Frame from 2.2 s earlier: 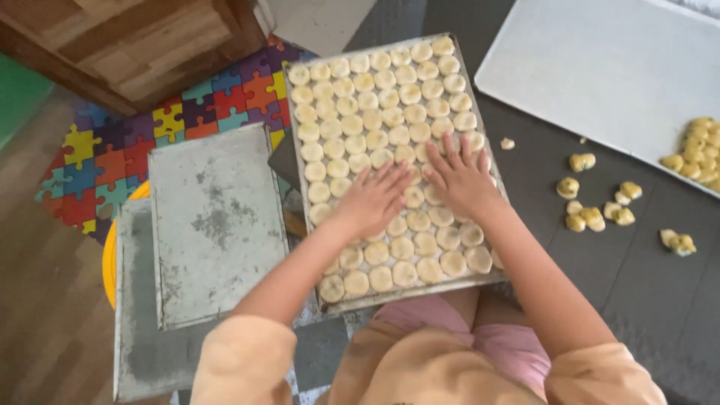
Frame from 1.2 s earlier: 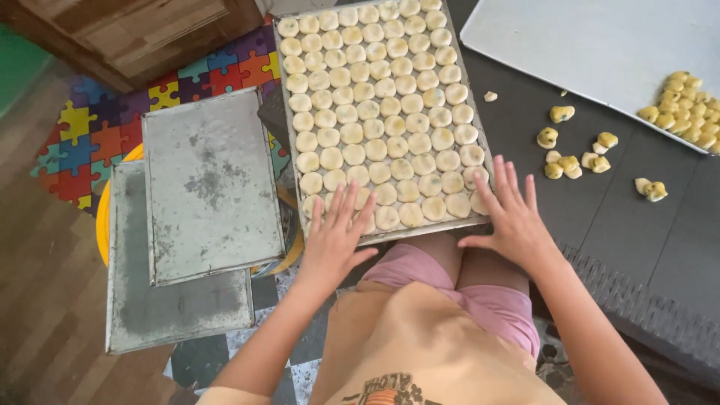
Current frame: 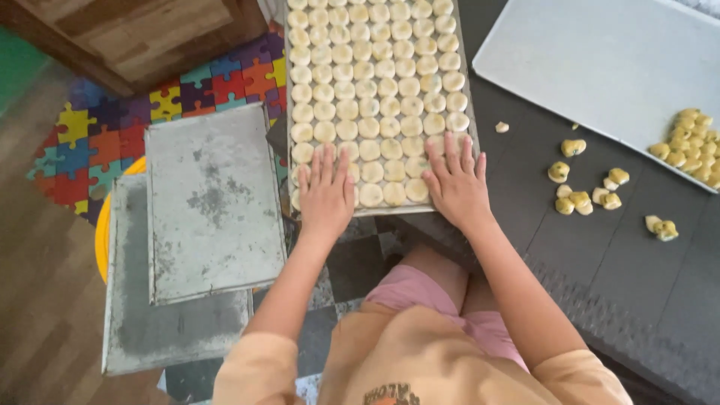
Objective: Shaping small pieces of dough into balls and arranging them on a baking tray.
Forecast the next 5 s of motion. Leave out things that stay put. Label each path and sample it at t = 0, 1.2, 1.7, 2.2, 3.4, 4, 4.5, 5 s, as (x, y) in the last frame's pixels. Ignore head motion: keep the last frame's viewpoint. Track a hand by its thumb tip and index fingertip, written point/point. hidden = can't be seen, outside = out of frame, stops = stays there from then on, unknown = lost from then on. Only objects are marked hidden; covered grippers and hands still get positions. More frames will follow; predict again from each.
metal baking tray filled with dough discs: (379, 97) (380, 122) stops
dough piece with yellow filling: (558, 172) (558, 172) (558, 172) (558, 172) (535, 173) (562, 221) (544, 234) (540, 240)
right hand: (423, 174)/(426, 145) (540, 236)/(556, 208) (541, 247)/(551, 223) (539, 249)/(545, 225) (663, 292)/(649, 276) (649, 282)/(649, 262) (568, 222)/(577, 204) (566, 222)/(569, 218)

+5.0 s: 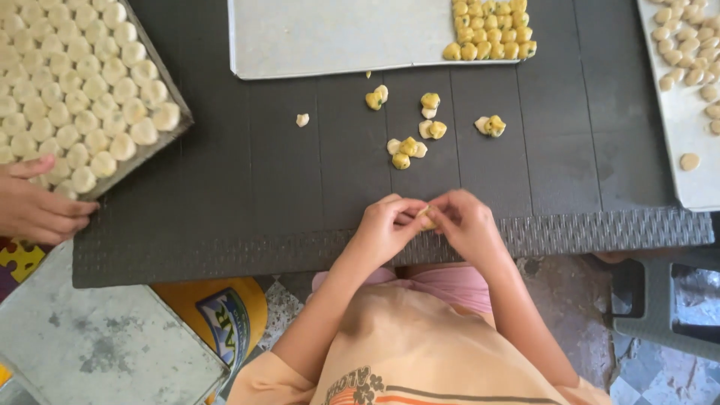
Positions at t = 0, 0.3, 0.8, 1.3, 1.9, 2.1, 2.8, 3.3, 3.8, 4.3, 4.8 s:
dough piece with yellow filling: (428, 218) (427, 213) (424, 209) (424, 208) (424, 211) (422, 205) (425, 203) (422, 206) (345, 148) stops
dough piece with yellow filling: (412, 147) (412, 147) (412, 147) (412, 147) (412, 147) (412, 147) (412, 147) (412, 147) (411, 151) (436, 190) (433, 205)
left hand: (423, 219)/(425, 208) (422, 208)/(423, 200) (423, 207)/(425, 195) (420, 206)/(425, 191) (419, 211)/(428, 200) (428, 225)/(422, 182) (417, 196)/(419, 180) (417, 207)/(420, 192) (384, 173)/(389, 158) (438, 197)/(438, 174) (436, 215)/(434, 196)
right hand: (428, 215)/(429, 208) (430, 219)/(428, 209) (430, 225)/(428, 208) (426, 225)/(425, 197) (427, 206)/(426, 203) (436, 201)/(449, 203) (420, 207)/(449, 212) (423, 148)/(431, 155) (408, 159)/(419, 148) (443, 191)/(440, 179) (439, 201)/(440, 198)

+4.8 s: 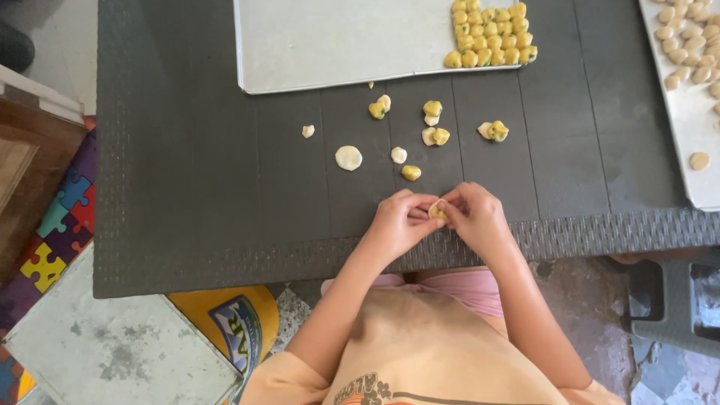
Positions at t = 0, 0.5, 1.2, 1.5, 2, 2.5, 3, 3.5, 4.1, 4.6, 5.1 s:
dough piece with yellow filling: (439, 210) (436, 204) (435, 199) (438, 200) (436, 203) (442, 196) (404, 161) (352, 117) stops
dough piece with yellow filling: (412, 172) (412, 172) (412, 172) (412, 172) (412, 172) (412, 172) (415, 172) (402, 153) (412, 176) (433, 212) (433, 206)
left hand: (441, 220)/(438, 202) (433, 203)/(435, 189) (434, 207)/(435, 191) (433, 201)/(440, 193) (446, 210)/(438, 184) (431, 195)/(436, 176) (406, 173)/(405, 163) (389, 157)/(390, 149) (413, 180)/(414, 166) (434, 209)/(433, 198) (429, 200)/(427, 194)
right hand: (444, 207)/(445, 203) (442, 209)/(443, 202) (439, 203)/(440, 189) (441, 198)/(441, 195) (439, 198)/(463, 204) (438, 199)/(463, 207) (424, 171)/(422, 152) (406, 161)/(409, 148) (412, 185)/(410, 161) (436, 209)/(433, 197) (433, 213)/(431, 200)

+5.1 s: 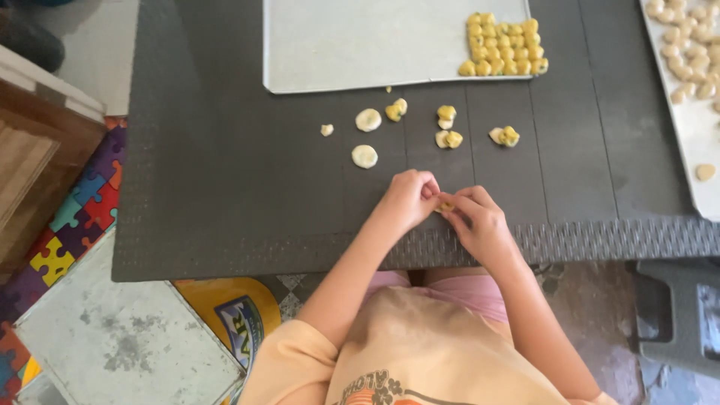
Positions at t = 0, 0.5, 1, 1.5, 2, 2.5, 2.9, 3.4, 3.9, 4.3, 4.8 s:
dough piece with yellow filling: (444, 206) (443, 206) (442, 203) (444, 208) (447, 206) (449, 204) (415, 179) (369, 147) stops
dough piece with yellow filling: (450, 139) (450, 139) (450, 139) (450, 139) (450, 139) (450, 139) (447, 140) (433, 177) (458, 208) (450, 206) (451, 195)
left hand: (440, 202)/(438, 196) (441, 204)/(447, 194) (440, 206)/(445, 197) (438, 205)/(444, 199) (453, 214)/(448, 195) (442, 205)/(445, 194) (412, 171)/(410, 161) (423, 178)/(428, 164) (456, 212)/(457, 197) (448, 207)/(450, 193) (452, 203)/(449, 187)
right hand: (444, 213)/(443, 200) (446, 218)/(445, 207) (448, 206)/(447, 196) (449, 202)/(448, 198) (445, 206)/(472, 213) (462, 192)/(472, 196) (455, 141)/(454, 134) (428, 188)/(432, 153) (459, 207)/(460, 194) (457, 205)/(461, 199) (455, 211)/(456, 192)

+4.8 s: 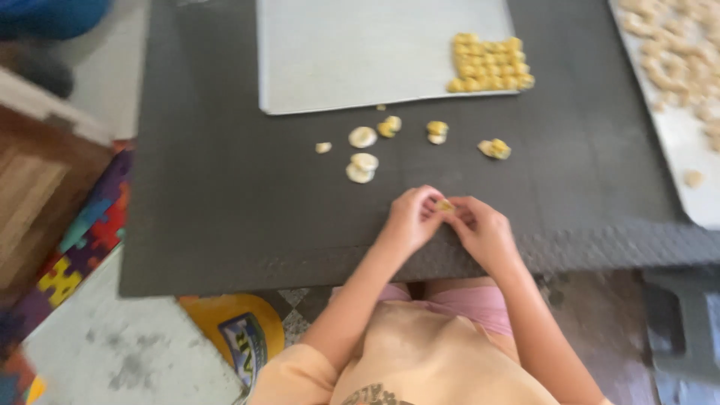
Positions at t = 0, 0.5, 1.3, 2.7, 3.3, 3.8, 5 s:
dough piece with yellow filling: (446, 206) (445, 204) (446, 207) (417, 184) (383, 144) stops
dough piece with yellow filling: (495, 149) (495, 149) (495, 149) (496, 148) (463, 174) (456, 213) (451, 213)
left hand: (446, 214)/(443, 198) (445, 214)/(442, 197) (436, 213)/(440, 211) (429, 193)/(428, 181) (447, 189)/(446, 173) (451, 218)/(455, 186) (446, 210)/(447, 200)
right hand: (450, 221)/(450, 202) (448, 218)/(449, 196) (450, 209)/(450, 206) (512, 145)/(509, 138) (461, 186)/(471, 163) (458, 213)/(454, 196) (458, 220)/(459, 211)

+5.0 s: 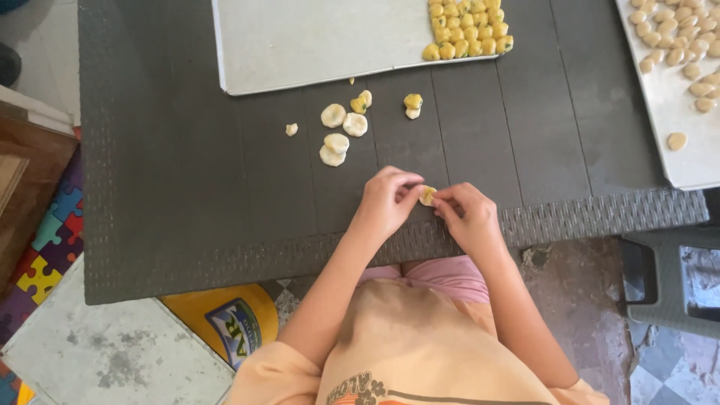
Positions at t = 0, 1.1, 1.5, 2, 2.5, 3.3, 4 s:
dough piece with yellow filling: (428, 196) (430, 201) (422, 196) (432, 195) (430, 196) (352, 151) (352, 151)
dough piece with yellow filling: (413, 105) (413, 105) (413, 105) (413, 105) (413, 105) (407, 127) (421, 186)
left hand: (423, 192)/(424, 181) (424, 198)/(430, 192) (423, 206)/(421, 180) (433, 203)/(434, 179) (428, 203)/(424, 190) (376, 177)/(376, 158) (421, 196)/(417, 177)
right hand: (435, 202)/(435, 193) (431, 197)/(431, 193) (431, 192)/(435, 192) (429, 198)/(452, 209) (444, 186)/(457, 197) (410, 136)/(414, 122) (423, 191)/(420, 177)

